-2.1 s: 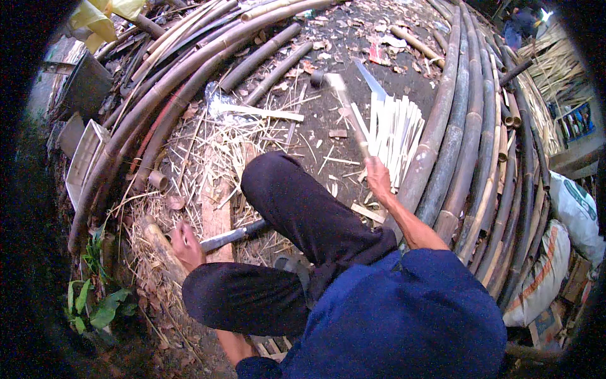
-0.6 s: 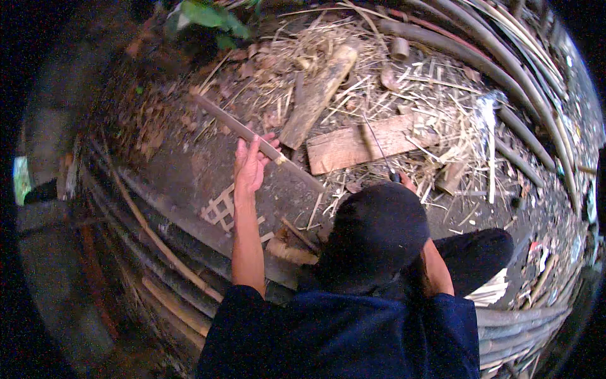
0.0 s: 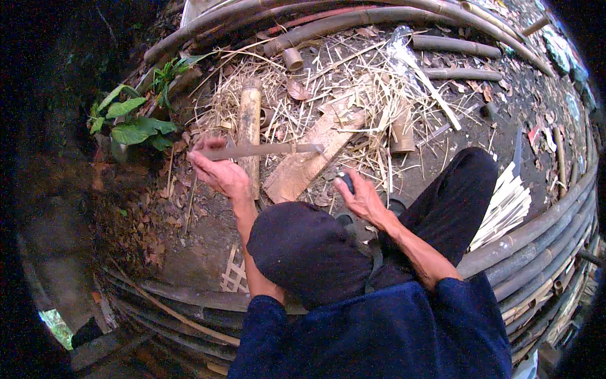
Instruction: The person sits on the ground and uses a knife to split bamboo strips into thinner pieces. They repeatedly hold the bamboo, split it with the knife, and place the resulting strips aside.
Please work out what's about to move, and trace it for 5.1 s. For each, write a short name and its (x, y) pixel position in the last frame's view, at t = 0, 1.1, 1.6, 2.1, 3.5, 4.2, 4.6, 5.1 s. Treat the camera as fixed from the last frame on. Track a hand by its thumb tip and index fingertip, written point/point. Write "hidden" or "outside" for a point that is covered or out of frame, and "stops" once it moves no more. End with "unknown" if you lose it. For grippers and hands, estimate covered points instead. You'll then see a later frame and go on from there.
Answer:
large knife with black handle: (333, 169) (313, 158) (291, 148) (290, 162) (266, 175) (331, 75) (316, 143) (297, 152)
flat bamboo strip with brown skin: (260, 150) (271, 145) (276, 146) (273, 148) (267, 192) (227, 141) (264, 143) (280, 152)
left hand: (192, 156)/(208, 146) (196, 147)/(212, 146) (208, 150)/(224, 152) (202, 147)/(218, 148) (262, 180)/(270, 179) (237, 141)/(234, 133) (221, 131)/(222, 129) (213, 161)/(226, 164)
right hand: (335, 184)/(342, 175) (321, 172)/(325, 172) (305, 175)/(310, 175) (315, 172)/(320, 170) (319, 160)/(318, 150) (347, 120)/(356, 104) (333, 176)/(339, 164) (314, 178)/(318, 177)

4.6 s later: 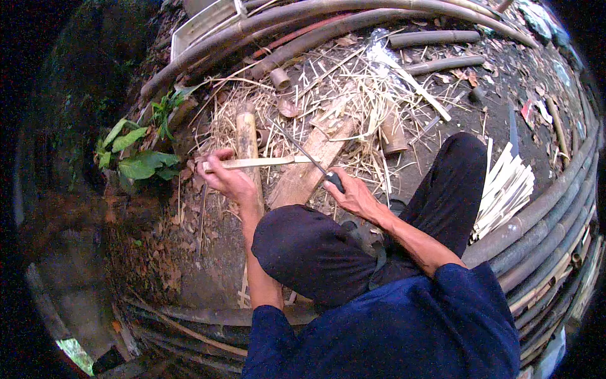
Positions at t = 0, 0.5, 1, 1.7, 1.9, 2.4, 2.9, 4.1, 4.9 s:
large knife with black handle: (308, 155) (293, 167) (293, 167) (259, 178) (248, 189) (293, 162) (322, 165) (267, 152) (336, 152)
flat bamboo strip with brown skin: (258, 162) (272, 168) (271, 167) (280, 165) (277, 173) (279, 168) (273, 171) (270, 229) (239, 174)
left hand: (216, 156)/(218, 154) (211, 184)/(224, 186) (214, 178)/(225, 179) (208, 188)/(232, 194) (204, 199)/(228, 203) (208, 194)/(233, 199) (231, 182)/(240, 181) (273, 239)/(275, 231) (243, 167)/(235, 164)
right hand: (328, 185)/(332, 172) (310, 190)/(315, 188) (310, 184)/(316, 189) (290, 197)/(297, 195) (288, 208)/(298, 202) (310, 185)/(318, 186) (332, 177)/(338, 178) (327, 140)/(329, 132) (341, 164)/(348, 156)

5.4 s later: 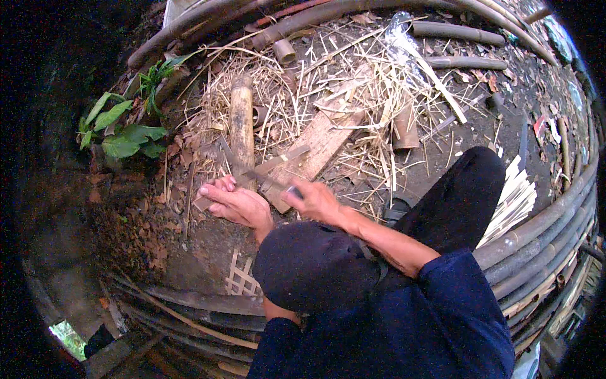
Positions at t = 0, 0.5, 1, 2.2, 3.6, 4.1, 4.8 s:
large knife with black handle: (260, 176) (305, 161) (319, 153) (329, 150) (322, 150) (304, 148) (332, 139)
flat bamboo strip with brown skin: (254, 173) (249, 173) (257, 166) (245, 158) (260, 163) (259, 167) (263, 187)
left hand: (198, 187)/(216, 187) (194, 186)/(209, 182) (201, 188)/(214, 185) (209, 156)/(221, 153) (227, 159)/(231, 159) (225, 165)/(230, 165) (250, 170)/(255, 162)
right hand: (298, 181)/(302, 178) (311, 171)/(318, 173) (319, 177)/(326, 177) (339, 173)/(343, 163) (328, 167)/(334, 165) (328, 172)/(334, 167) (341, 156)/(347, 159)

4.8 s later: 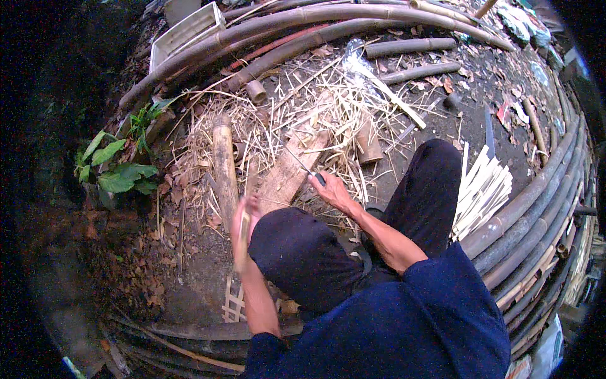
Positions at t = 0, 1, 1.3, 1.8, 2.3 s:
large knife with black handle: (302, 165) (274, 134) (267, 150) (274, 157) (263, 156)
flat bamboo strip with brown skin: (246, 213) (258, 162) (275, 164) stops
left hand: (234, 198)/(238, 192) (239, 157)/(260, 156) (260, 158)/(281, 160) (268, 160)/(288, 159) (265, 163)/(282, 159)
right hand: (312, 178)/(318, 181) (317, 175)/(308, 150) (309, 181)/(297, 157) (311, 187)/(301, 170) (305, 198)/(296, 172)

